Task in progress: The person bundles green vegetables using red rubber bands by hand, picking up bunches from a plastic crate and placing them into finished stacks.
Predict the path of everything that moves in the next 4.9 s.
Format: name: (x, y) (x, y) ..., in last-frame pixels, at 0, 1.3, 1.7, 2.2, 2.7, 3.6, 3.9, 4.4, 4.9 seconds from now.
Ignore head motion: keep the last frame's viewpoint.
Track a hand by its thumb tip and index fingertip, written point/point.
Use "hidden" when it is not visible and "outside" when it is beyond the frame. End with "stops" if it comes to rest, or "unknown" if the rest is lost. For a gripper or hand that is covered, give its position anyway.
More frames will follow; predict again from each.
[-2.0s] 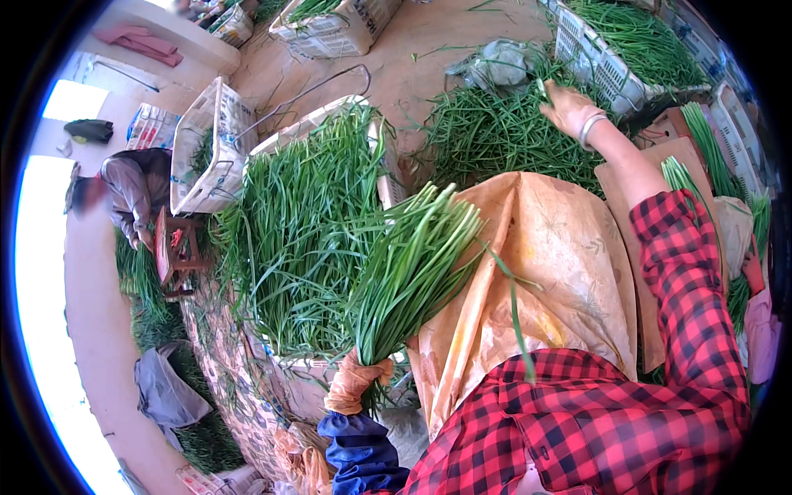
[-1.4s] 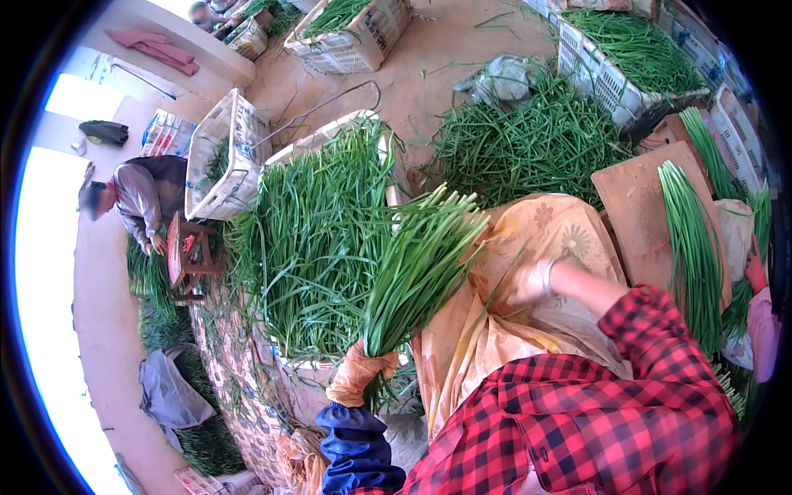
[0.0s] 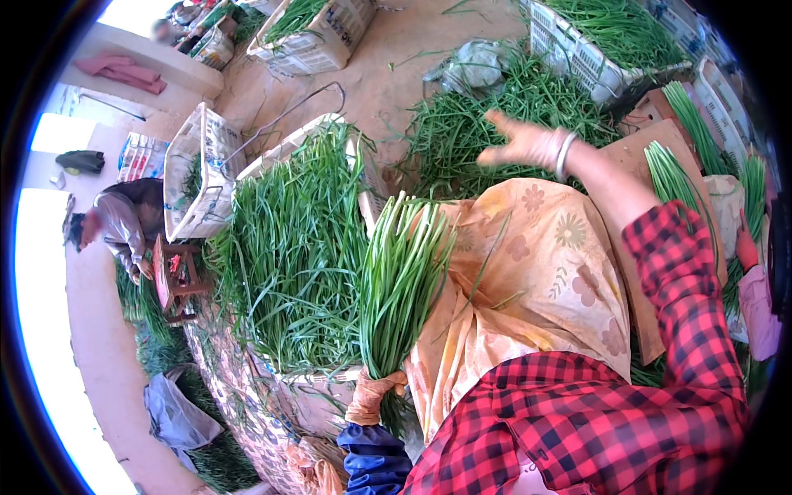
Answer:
bunch of green chives: (401, 282) (454, 278) (488, 280) (447, 311) (443, 328) (446, 330) (450, 325) (452, 327) (452, 318)
left hand: (404, 377)/(403, 374) (402, 376)/(385, 334) (350, 357)/(368, 316) (410, 353)/(443, 328) (426, 385)/(445, 347) (437, 388)/(439, 341) (450, 389)/(453, 348) (463, 385)/(458, 345) (461, 386)/(459, 339)
right hand: (486, 154)/(493, 111) (471, 206)/(435, 203) (493, 197)/(445, 213) (518, 161)/(484, 204) (494, 214)/(490, 206) (461, 265)/(449, 265) (504, 106)/(475, 110) (450, 271)/(444, 260) (495, 124)/(483, 101)

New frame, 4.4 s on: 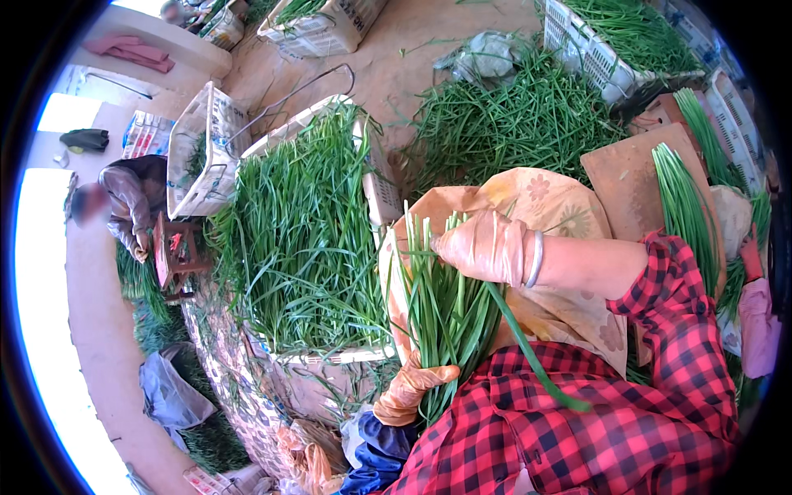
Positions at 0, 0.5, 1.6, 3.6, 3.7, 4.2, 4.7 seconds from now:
bunch of green chives: (450, 312) (451, 303) (463, 306) (441, 302) (437, 299) (435, 310) (445, 299)
left hand: (458, 372)/(455, 331) (456, 373)/(456, 326) (467, 372)/(463, 341) (395, 351)/(437, 323) (390, 344)/(445, 321) (397, 334)/(456, 319) (424, 372)/(465, 334)
right hand: (451, 255)/(445, 244) (504, 112)/(493, 88) (446, 260)/(458, 253) (449, 141)/(415, 160) (442, 153)/(412, 149) (445, 260)/(439, 259) (466, 102)/(472, 95)

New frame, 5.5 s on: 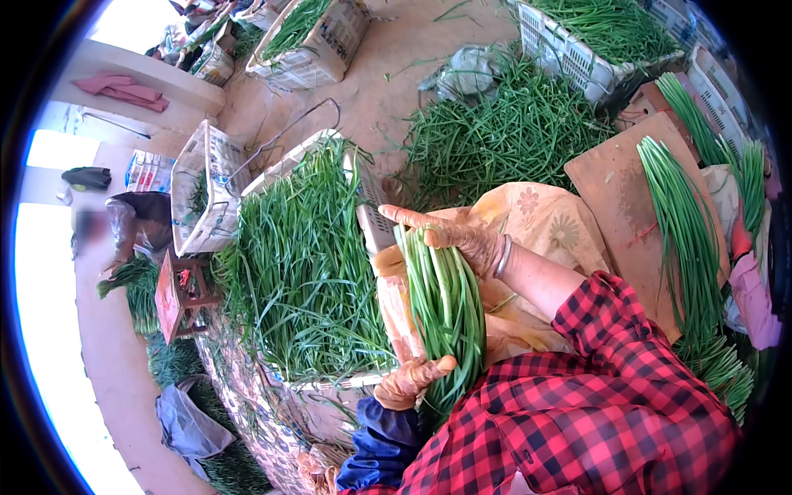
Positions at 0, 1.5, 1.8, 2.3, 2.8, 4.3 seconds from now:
bunch of green chives: (445, 309) (464, 217) (423, 185) (730, 251) (729, 271) (660, 199)
left hand: (447, 367)/(426, 312) (445, 255)/(462, 262) (455, 263)/(464, 252) (590, 207)/(623, 173) (653, 170)/(692, 196) (646, 232)/(659, 204)
right hand: (430, 238)/(387, 221) (451, 317)/(428, 314) (479, 265)/(467, 269) (658, 193)/(647, 171) (733, 376)/(744, 352) (653, 164)/(647, 170)

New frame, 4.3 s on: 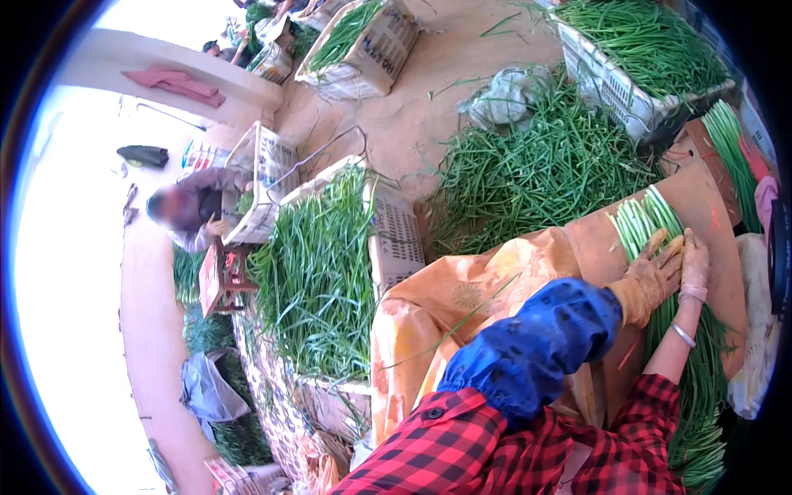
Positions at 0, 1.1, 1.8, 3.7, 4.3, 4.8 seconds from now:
bunch of green chives: (671, 278) (674, 278) (679, 259) (634, 317) stops
bunch of green chives: hidden hidden hidden (327, 317) (308, 313) (332, 313)
left hand: (658, 305)/(680, 274) (624, 297)/(624, 292) (638, 350)/(645, 350) (330, 353)/(311, 346) (313, 353)/(307, 345) (351, 363)/(350, 345)
right hand: (684, 224)/(678, 228) (669, 302)/(697, 247) (680, 293)/(698, 240) (397, 355)/(388, 349) (326, 351)/(339, 354) (340, 348)/(348, 353)

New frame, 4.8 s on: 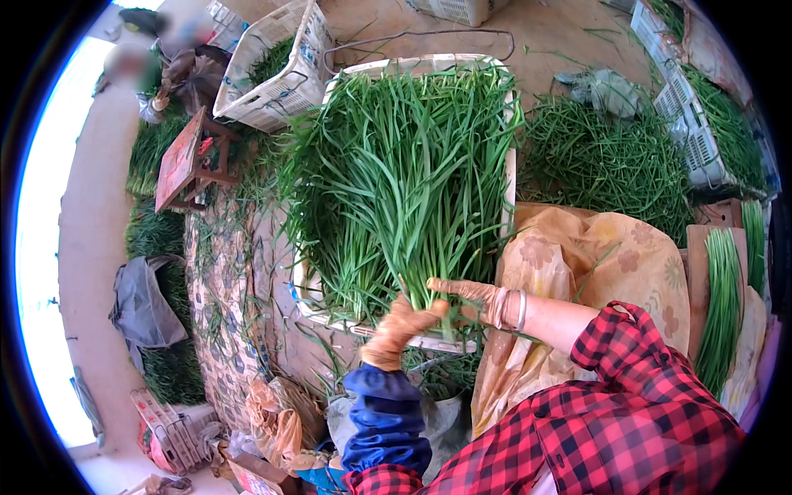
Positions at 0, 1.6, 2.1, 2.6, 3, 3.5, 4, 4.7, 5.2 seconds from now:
bunch of green chives: (418, 229) (567, 164) (611, 317) (565, 252) (601, 227) (543, 248) (559, 276) (601, 176) (529, 243)
left hand: (436, 306)/(424, 279) (232, 391)/(244, 494) (600, 295)/(580, 304) (571, 262)/(555, 262) (610, 273)/(605, 223) (566, 219)/(565, 226) (570, 264)/(578, 258) (627, 219)/(619, 216) (474, 354)/(477, 315)
right hand: (434, 281)/(423, 291) (674, 209)/(650, 225) (676, 296)/(641, 282) (641, 290)/(600, 258) (616, 208)/(589, 193) (554, 196)/(535, 205) (562, 223)/(543, 226) (616, 161)/(596, 156) (607, 171)/(572, 172)

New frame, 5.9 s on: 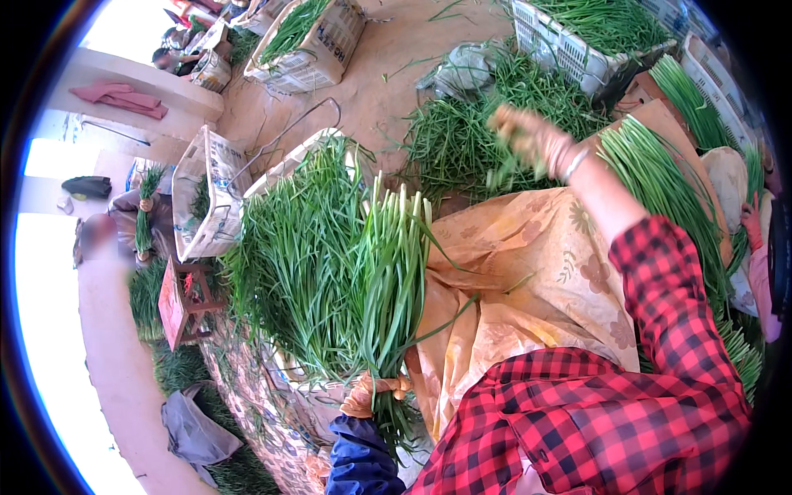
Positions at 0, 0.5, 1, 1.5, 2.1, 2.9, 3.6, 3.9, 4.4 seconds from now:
bunch of green chives: (391, 287) (399, 286) (402, 285) (408, 284) (418, 282) (424, 302) (423, 290) (427, 292) (432, 295)
left hand: (398, 385)/(403, 379) (393, 382)/(396, 373) (397, 382)/(398, 366) (390, 380)/(392, 364) (397, 375)/(394, 364) (389, 379)/(369, 336) (405, 379)/(391, 347) (411, 380)/(384, 344) (412, 382)/(382, 343)
right hand: (498, 107)/(484, 127) (463, 222)/(463, 220) (452, 233)/(423, 225) (420, 200)/(408, 181) (495, 142)/(477, 82) (437, 271)/(413, 217) (466, 61)/(468, 66) (467, 207)/(449, 153) (447, 191)/(456, 188)

